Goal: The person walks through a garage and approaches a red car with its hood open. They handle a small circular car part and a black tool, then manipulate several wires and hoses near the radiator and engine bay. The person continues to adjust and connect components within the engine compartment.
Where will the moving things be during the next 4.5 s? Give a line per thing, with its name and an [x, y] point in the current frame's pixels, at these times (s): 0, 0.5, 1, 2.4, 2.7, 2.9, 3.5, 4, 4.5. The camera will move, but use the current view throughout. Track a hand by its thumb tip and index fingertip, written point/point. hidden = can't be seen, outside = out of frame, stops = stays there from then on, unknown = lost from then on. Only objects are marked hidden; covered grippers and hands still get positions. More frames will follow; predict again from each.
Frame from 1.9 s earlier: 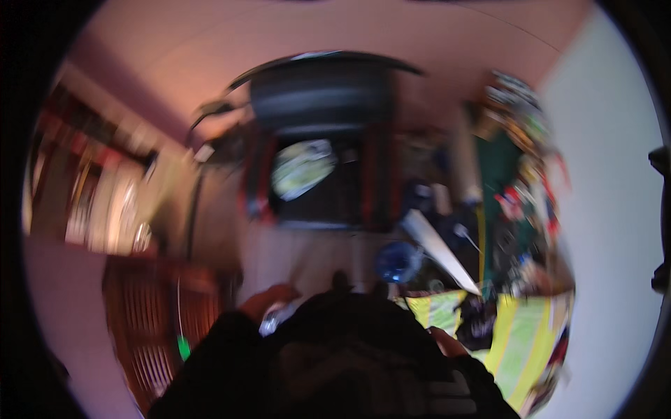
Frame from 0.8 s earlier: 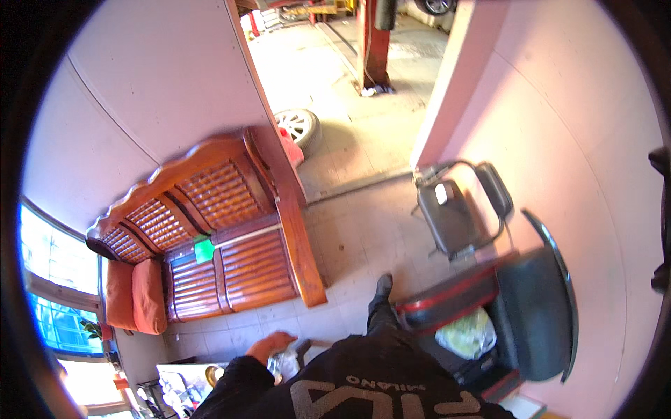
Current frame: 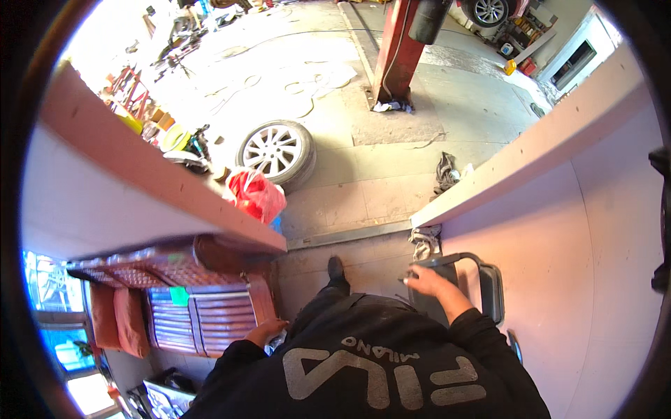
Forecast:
black disc horn with bracket marked KL: [276, 341] [289, 190] hidden [194, 37] [177, 42] [160, 49] [130, 66] [118, 66] [119, 67]
clear plastic bag: [275, 345] [298, 187] hidden [193, 34] [177, 40] [160, 48] [130, 66] [121, 63] [122, 64]
left hand: [288, 323]/[286, 323] [306, 158]/[298, 167] [290, 191]/[288, 201] [199, 33]/[198, 39] [182, 39]/[179, 44] [165, 46]/[162, 51] [134, 59]/[133, 62] [121, 62]/[119, 66] [120, 64]/[120, 68]
right hand: [405, 282]/[409, 270] [432, 257]/[433, 257] [399, 53]/[400, 54] [197, 29]/[196, 34] [178, 38]/[181, 39] [161, 47]/[164, 47] [129, 68]/[132, 68] [129, 77]/[132, 77] [144, 67]/[144, 68]

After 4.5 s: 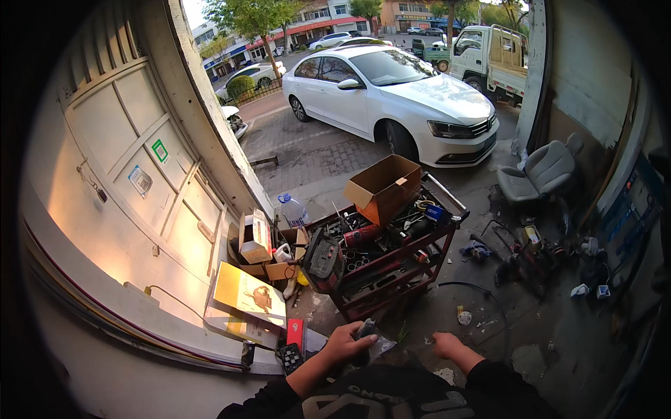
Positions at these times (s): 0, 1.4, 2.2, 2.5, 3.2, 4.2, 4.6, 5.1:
black disc horn with bracket marked KL: [366, 333] [540, 292] [596, 308] [603, 299] [633, 348] hidden hidden hidden
clear plastic bag: [380, 345] [522, 286] hidden hidden hidden hidden hidden hidden
left hand: [375, 338]/[370, 337] [528, 275]/[519, 279] [568, 281]/[557, 283] [568, 273]/[557, 271] [568, 293]/[565, 293] unknown
right hand: [433, 346]/[433, 341] [561, 300]/[556, 299] [607, 320]/[606, 320] [615, 309]/[614, 307] unknown

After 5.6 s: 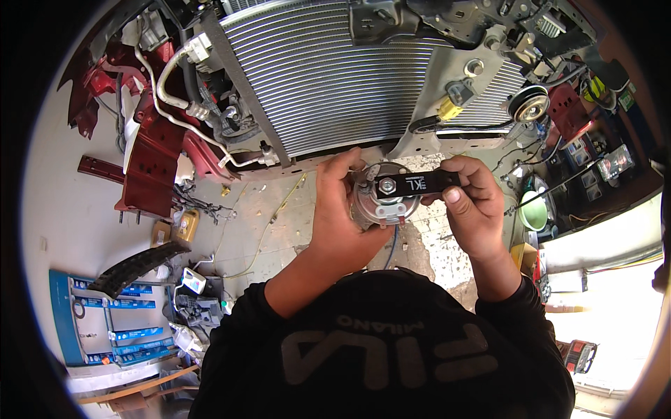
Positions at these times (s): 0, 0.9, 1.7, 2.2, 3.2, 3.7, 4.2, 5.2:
black disc horn with bracket marked KL: [385, 193] [398, 224] [372, 238] [379, 234] [381, 175] [394, 110] [401, 100] [399, 95]
black disc horn with bracket marked KH: [528, 105] [528, 105] [552, 162] [507, 208] [474, 216] [473, 220] [472, 216] [464, 222]
left hand: [388, 216]/[359, 153] [411, 242]/[404, 190] [394, 257]/[385, 215] [396, 249]/[392, 200] [376, 180]/[387, 120] [396, 97]/[402, 52] [397, 81]/[402, 65] [412, 94]/[398, 67]
right hand: [447, 191]/[443, 163] [438, 196]/[454, 160] [585, 171]/[531, 109] [549, 199]/[472, 170] [516, 206]/[448, 185] [509, 209]/[448, 191] [508, 208]/[449, 192] [500, 213]/[445, 196]

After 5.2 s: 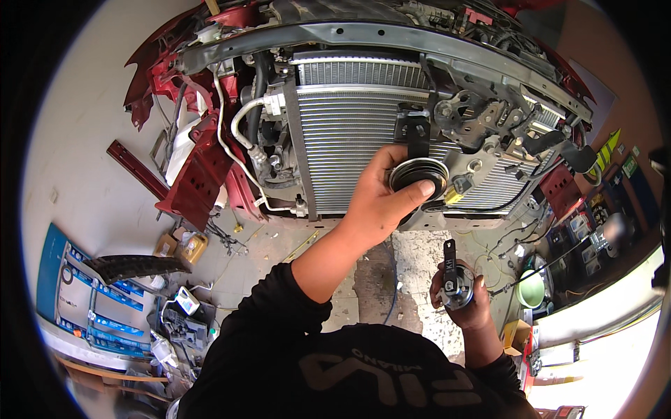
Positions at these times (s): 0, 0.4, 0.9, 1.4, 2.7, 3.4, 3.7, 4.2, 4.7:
black disc horn with bracket marked KH: [456, 286] [460, 284] [465, 284] [479, 269] [522, 198] [509, 186] [503, 182] [508, 189] [535, 220]
left hand: [428, 182]/[421, 158] [425, 187]/[412, 155] [427, 185]/[413, 159] [415, 187]/[403, 152] [401, 182]/[392, 156] [399, 180]/[390, 152] [402, 179]/[391, 149] [397, 179]/[387, 151] [393, 182]/[385, 154]
right hand: [486, 279]/[443, 265] [492, 274]/[446, 262] [497, 273]/[452, 261] [488, 275]/[475, 246] [501, 194]/[530, 181] [487, 180]/[514, 167] [481, 175]/[509, 166] [487, 184]/[512, 172] [562, 225]/[534, 186]

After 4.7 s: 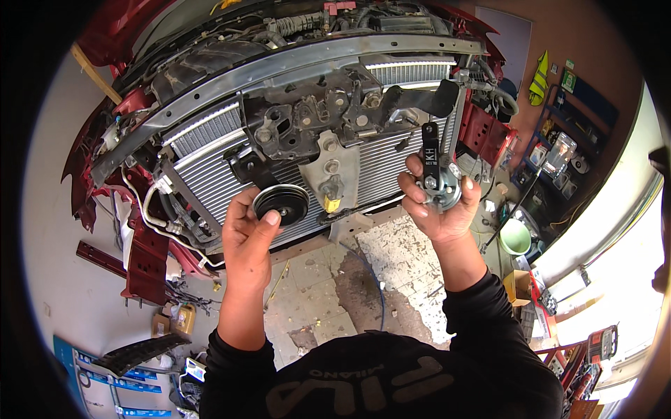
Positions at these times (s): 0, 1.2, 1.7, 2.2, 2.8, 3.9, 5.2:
black disc horn with bracket marked KH: [439, 188] [420, 203] [406, 242] [374, 297] [370, 295] [408, 225] [428, 171]
left hand: [274, 213]/[262, 189] [268, 213]/[260, 189] [301, 274]/[288, 259] [347, 288]/[342, 258] [338, 290]/[335, 263] [288, 210]/[276, 186] [290, 209]/[280, 199]
right hand: [474, 179]/[426, 152] [428, 224]/[412, 170] [411, 272]/[394, 212] [392, 318]/[355, 277] [378, 325]/[352, 275] [415, 227]/[404, 195] [410, 182]/[420, 140]

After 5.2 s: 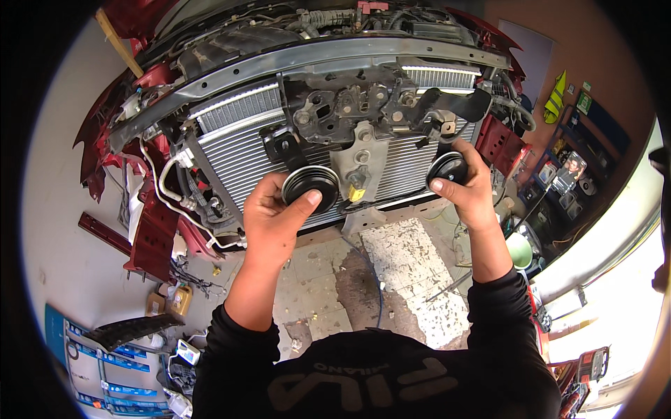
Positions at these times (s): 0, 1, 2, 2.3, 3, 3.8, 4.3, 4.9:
black disc horn with bracket marked KL: [310, 190] [310, 189] [315, 187] [302, 195] [245, 194] [239, 183] [253, 192] [260, 194]
black disc horn with bracket marked KH: [448, 173] [432, 166] [443, 166] [441, 165] [438, 165] stops
left hand: [314, 194]/[305, 184] [318, 193]/[306, 180] [334, 193]/[319, 170] [329, 205]/[306, 173] [265, 210]/[257, 177] [267, 190]/[254, 165] [275, 195]/[261, 177] [282, 199]/[273, 180]
right hand: [431, 182]/[443, 143] [435, 162]/[429, 145] [452, 163]/[446, 151] [452, 162]/[445, 152] [448, 162]/[441, 152] [448, 163]/[442, 150] [444, 161]/[438, 151] [441, 160]/[433, 149]

